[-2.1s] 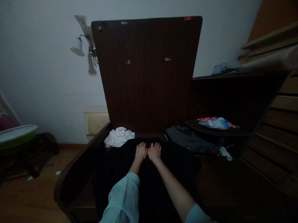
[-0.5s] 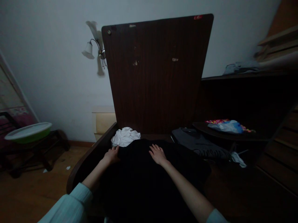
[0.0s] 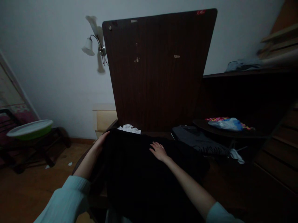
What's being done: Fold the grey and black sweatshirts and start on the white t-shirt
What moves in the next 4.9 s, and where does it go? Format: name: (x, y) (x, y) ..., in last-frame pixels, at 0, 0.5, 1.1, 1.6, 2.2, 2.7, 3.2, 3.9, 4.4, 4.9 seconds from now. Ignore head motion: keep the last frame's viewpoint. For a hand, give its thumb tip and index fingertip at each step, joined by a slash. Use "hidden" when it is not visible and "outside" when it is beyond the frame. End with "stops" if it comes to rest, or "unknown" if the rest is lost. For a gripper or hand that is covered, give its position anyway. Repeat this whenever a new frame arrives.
black sweatshirt: (151, 177) (151, 179) (152, 178) (151, 177) (154, 178) (154, 179) (156, 181) (153, 181) (153, 182) (147, 180)
left hand: (110, 133)/(113, 135) (129, 135)/(132, 136) (120, 145)/(124, 140) (124, 144)/(130, 143) (126, 144)/(123, 139) (121, 144)/(121, 144) (117, 171)/(118, 159) (106, 169)/(104, 175) (110, 173)/(108, 174) (104, 164)/(107, 166)
right hand: (150, 149)/(150, 146) (150, 149)/(150, 145) (148, 149)/(148, 151) (146, 156)/(147, 156) (149, 161)/(146, 160) (149, 160)/(147, 159) (150, 155)/(149, 154) (149, 155)/(149, 155) (186, 164)/(184, 161) (193, 141)/(192, 142)

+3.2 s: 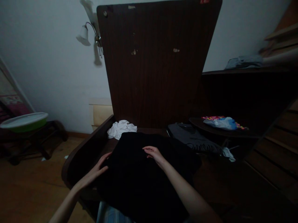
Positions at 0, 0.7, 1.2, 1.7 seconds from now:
black sweatshirt: (148, 175) (145, 175) (146, 176) (139, 174)
left hand: (110, 165)/(112, 153) (99, 163)/(97, 168) (103, 167)/(101, 167) (98, 158)/(101, 159)
right hand: (144, 150)/(143, 149) (143, 150)/(143, 150) (178, 160)/(177, 156) (187, 137)/(187, 139)

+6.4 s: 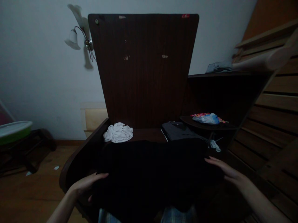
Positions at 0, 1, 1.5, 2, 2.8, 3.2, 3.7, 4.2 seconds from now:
black sweatshirt: (151, 175) (152, 180) (150, 178) (154, 172) (154, 171) (154, 167) (154, 171) (155, 171)
left hand: (104, 170)/(104, 167) (128, 142)/(129, 142) (130, 150)/(130, 147) (122, 139)/(121, 136) (122, 144)/(120, 137) (129, 149)/(130, 142) (133, 158)/(134, 149) (135, 147)/(133, 146)
right hand: (202, 159)/(201, 155) (183, 144)/(183, 143) (186, 158)/(186, 153) (191, 137)/(191, 135) (177, 130)/(179, 128) (183, 121)/(182, 121) (178, 131)/(177, 132) (153, 157)/(154, 159)

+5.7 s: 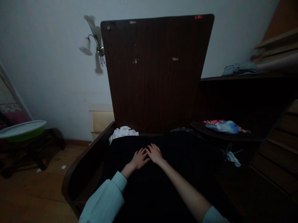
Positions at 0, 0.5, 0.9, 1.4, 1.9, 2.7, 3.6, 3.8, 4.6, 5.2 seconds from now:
black sweatshirt: (163, 180) (162, 181) (162, 181) (163, 179) (165, 181) (165, 186) stops
left hand: (149, 160)/(149, 153) (107, 162)/(104, 169) (111, 163)/(110, 169) (116, 166)/(127, 158) (110, 175)/(118, 171) (111, 176)/(118, 166) (111, 171)/(115, 165) (111, 171)/(116, 167) (112, 173)/(114, 165) (110, 176)/(119, 167)
right hand: (147, 149)/(147, 146) (147, 150)/(149, 146) (151, 150)/(154, 146) (151, 150)/(154, 146) (152, 148)/(153, 150) (147, 155)/(149, 152) (151, 155)/(153, 154) (152, 158)/(153, 156) (150, 160)/(154, 157) (154, 162)/(156, 159)

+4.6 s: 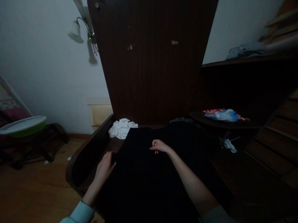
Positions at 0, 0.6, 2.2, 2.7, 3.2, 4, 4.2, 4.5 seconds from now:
black sweatshirt: (163, 173) (163, 174) (167, 166) (165, 167) (165, 167) (166, 171) stops
left hand: (113, 162)/(114, 155) (111, 165)/(120, 158) (147, 129)/(147, 128) (125, 117)/(127, 116) (127, 126)/(130, 125) (130, 132)/(132, 130) (131, 131)/(132, 126) (140, 138)/(137, 134)
right hand: (149, 149)/(153, 147) (153, 151)/(155, 148) (121, 161)/(115, 155) (116, 185)/(115, 169) unknown

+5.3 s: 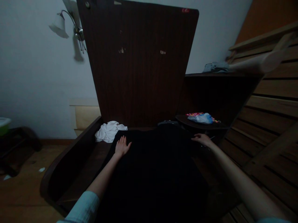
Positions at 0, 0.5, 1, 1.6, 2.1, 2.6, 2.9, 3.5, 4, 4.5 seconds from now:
black sweatshirt: (151, 175) (150, 173) (148, 169) (147, 171) (147, 174) (137, 174) (136, 173) (137, 175) stops
left hand: (130, 142)/(125, 138) (141, 144)/(137, 139) (140, 145)/(136, 140) (139, 145)/(137, 140) (136, 147)/(134, 141) (125, 149)/(125, 145) (148, 133)/(145, 139) (157, 139)/(158, 142) (158, 137)/(157, 134) (151, 139)/(151, 133)
right hand: (191, 138)/(192, 137) (189, 135)/(191, 136) (192, 130)/(193, 129) (149, 161)/(148, 149) (160, 168)/(158, 157) (149, 171)/(147, 160) (147, 180)/(146, 164) (173, 181)/(164, 169) (184, 168)/(178, 169) (182, 168)/(179, 172)

